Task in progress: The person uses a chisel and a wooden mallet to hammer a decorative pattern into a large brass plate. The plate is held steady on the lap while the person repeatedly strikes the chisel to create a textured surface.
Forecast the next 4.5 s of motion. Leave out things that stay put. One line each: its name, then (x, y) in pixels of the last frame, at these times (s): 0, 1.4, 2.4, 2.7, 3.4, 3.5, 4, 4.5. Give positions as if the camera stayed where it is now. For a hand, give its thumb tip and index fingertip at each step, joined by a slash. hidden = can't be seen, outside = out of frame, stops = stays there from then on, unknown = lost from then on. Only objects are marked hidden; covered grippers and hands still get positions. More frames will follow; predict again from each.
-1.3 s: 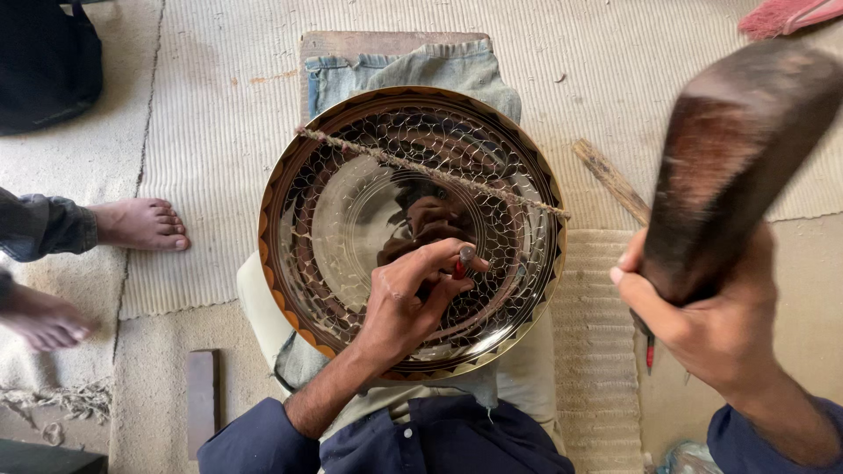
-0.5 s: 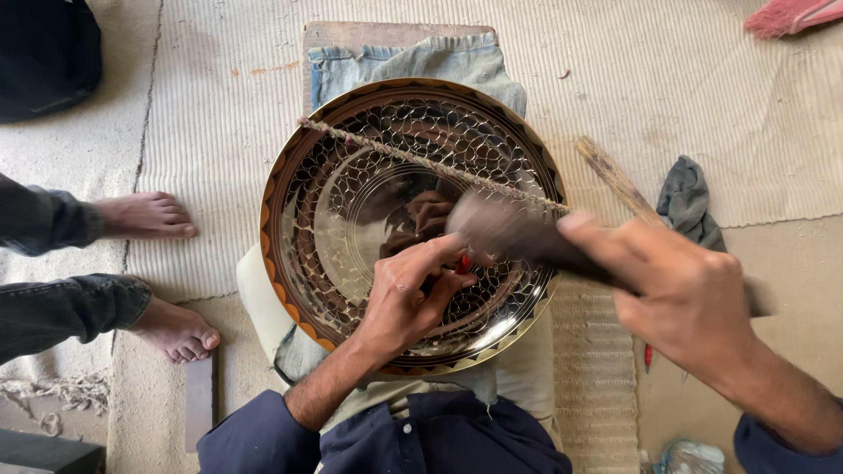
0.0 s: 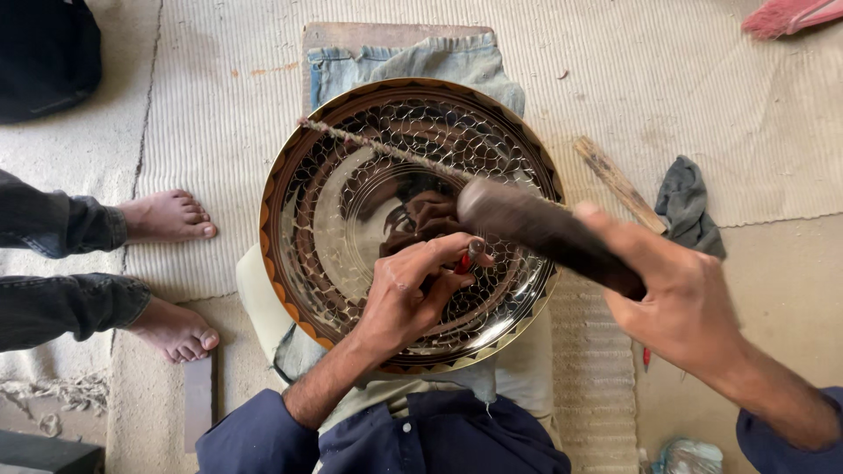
dark wooden mallet: (573, 245) (598, 218) (604, 224) (580, 260) (573, 258) (604, 220) (628, 191) (607, 210)
right hand: (606, 277)/(592, 205) (608, 271)/(626, 187) (608, 281)/(630, 195) (606, 281)/(580, 226) (609, 277)/(567, 230) (591, 272)/(617, 189) (600, 259)/(629, 182) (595, 268)/(611, 192)

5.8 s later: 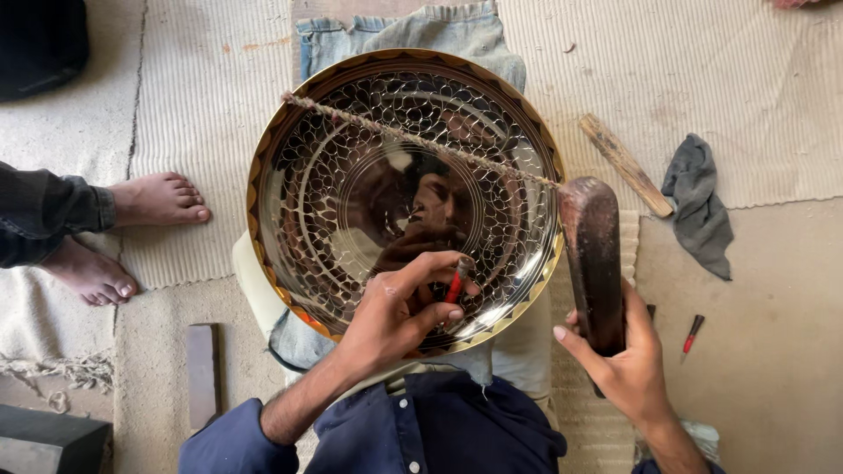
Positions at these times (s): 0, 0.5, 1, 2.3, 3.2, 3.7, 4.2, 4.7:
dark wooden mallet: (597, 273) (616, 259) (608, 256) (583, 233) (567, 258) (568, 259) (596, 261) (585, 283)
right hand: (564, 332)/(596, 276) (573, 315)/(623, 251) (580, 317)/(638, 247) (609, 298)/(607, 199) (607, 319)/(594, 225) (577, 319)/(589, 225) (601, 316)/(640, 234) (614, 322)/(576, 246)

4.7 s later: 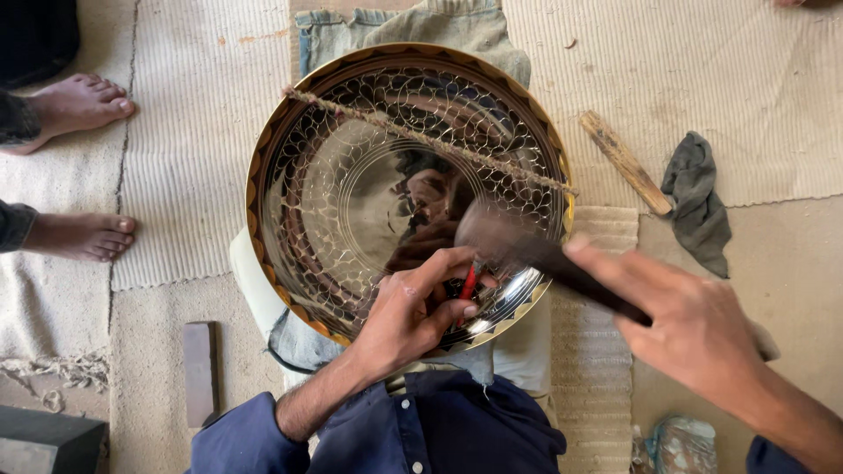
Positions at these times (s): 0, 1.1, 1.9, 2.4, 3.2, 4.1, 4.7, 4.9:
dark wooden mallet: (586, 279) (588, 280) (630, 260) (594, 290) (645, 239) (600, 250) (640, 232) (623, 241)
small chisel with red grip: (470, 282) (471, 284) (482, 286) (483, 291) (486, 289) (482, 276) stops
left hand: (472, 311)/(473, 253) (473, 311)/(478, 258) (480, 313)/(494, 256) (487, 318)/(504, 261) (484, 315)/(497, 259) (481, 302)/(490, 249) stops
right hand: (616, 318)/(577, 242) (616, 307)/(573, 238) (622, 314)/(668, 227) (626, 318)/(603, 257) (619, 305)/(657, 216) (624, 299)/(618, 213) (616, 296)/(654, 193) (614, 304)/(627, 218)

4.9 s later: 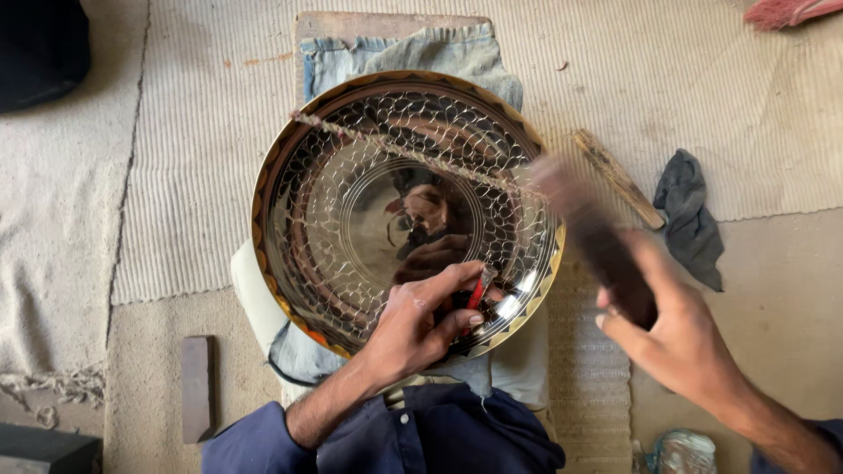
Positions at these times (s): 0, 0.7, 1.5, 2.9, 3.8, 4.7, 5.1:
dark wooden mallet: (609, 254) (617, 243) (585, 288) (591, 295) (707, 212) (623, 233) (582, 253)
right hand: (602, 315)/(612, 232) (603, 306)/(620, 227) (620, 316)/(577, 248) (622, 320)/(591, 252) (628, 290)/(704, 196) (612, 296)/(641, 197) (617, 307)/(604, 225)

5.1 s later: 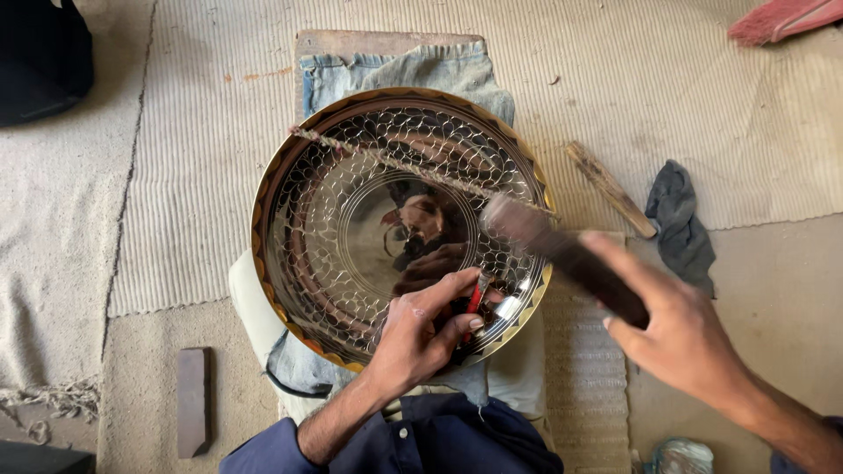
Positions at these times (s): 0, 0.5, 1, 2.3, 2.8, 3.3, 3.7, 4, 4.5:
dark wooden mallet: (577, 263) (605, 247) (610, 243) (562, 266) (628, 200) (591, 272) (574, 223) (585, 274) (600, 316)
small chisel with red grip: (476, 298) (473, 299) (473, 302) (464, 292) (467, 292) (467, 292) (469, 293) (469, 297) (456, 283)
left hand: (478, 320)/(476, 267) (476, 324)/(476, 274) (476, 327)/(478, 278) (473, 315)/(467, 262) (477, 317)/(465, 267) (480, 314)/(470, 275) (476, 316)/(471, 269) (473, 318)/(467, 273) (466, 310)/(457, 250)
right hand: (612, 317)/(597, 236) (608, 315)/(614, 230) (607, 313)/(628, 221) (597, 315)/(581, 236) (614, 290)/(628, 214) (632, 301)/(561, 234) (612, 286)/(589, 191) (608, 292)/(553, 241) (526, 332)/(555, 310)

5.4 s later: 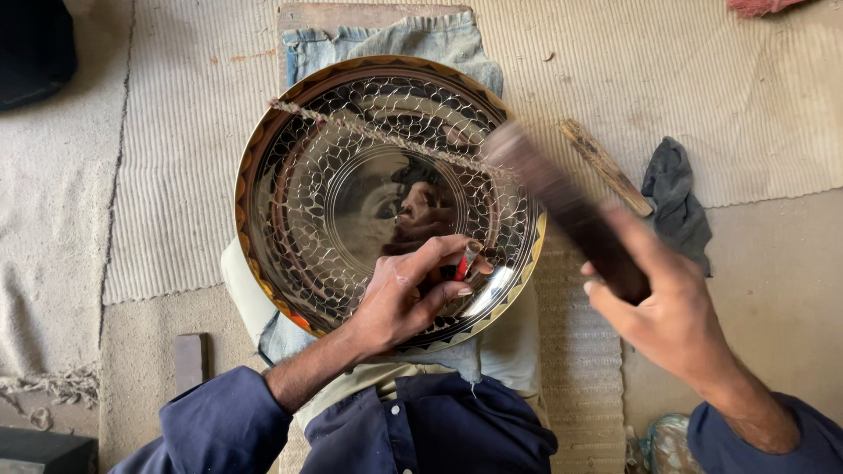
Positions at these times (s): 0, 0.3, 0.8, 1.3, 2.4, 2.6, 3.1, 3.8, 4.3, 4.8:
dark wooden mallet: (580, 220) (604, 203) (562, 248) (575, 254) (607, 238) (559, 265) (567, 277) (563, 256) (605, 237) (621, 234)
left hand: (467, 292)/(469, 242) (465, 292)/(467, 241) (465, 295)/(471, 247) (461, 294)/(469, 246) (463, 297)/(473, 249) (459, 293)/(469, 246) (462, 300)/(471, 260) (461, 299)/(473, 251) (460, 302)/(473, 254) (460, 305)/(476, 259)
right hand: (592, 284)/(605, 205) (586, 277)/(611, 184) (592, 288)/(584, 219) (602, 303)/(605, 220) (608, 295)/(633, 214) (593, 307)/(587, 238) (595, 297)/(576, 239) (578, 305)/(594, 227) (579, 301)/(605, 218) (587, 299)/(627, 215)

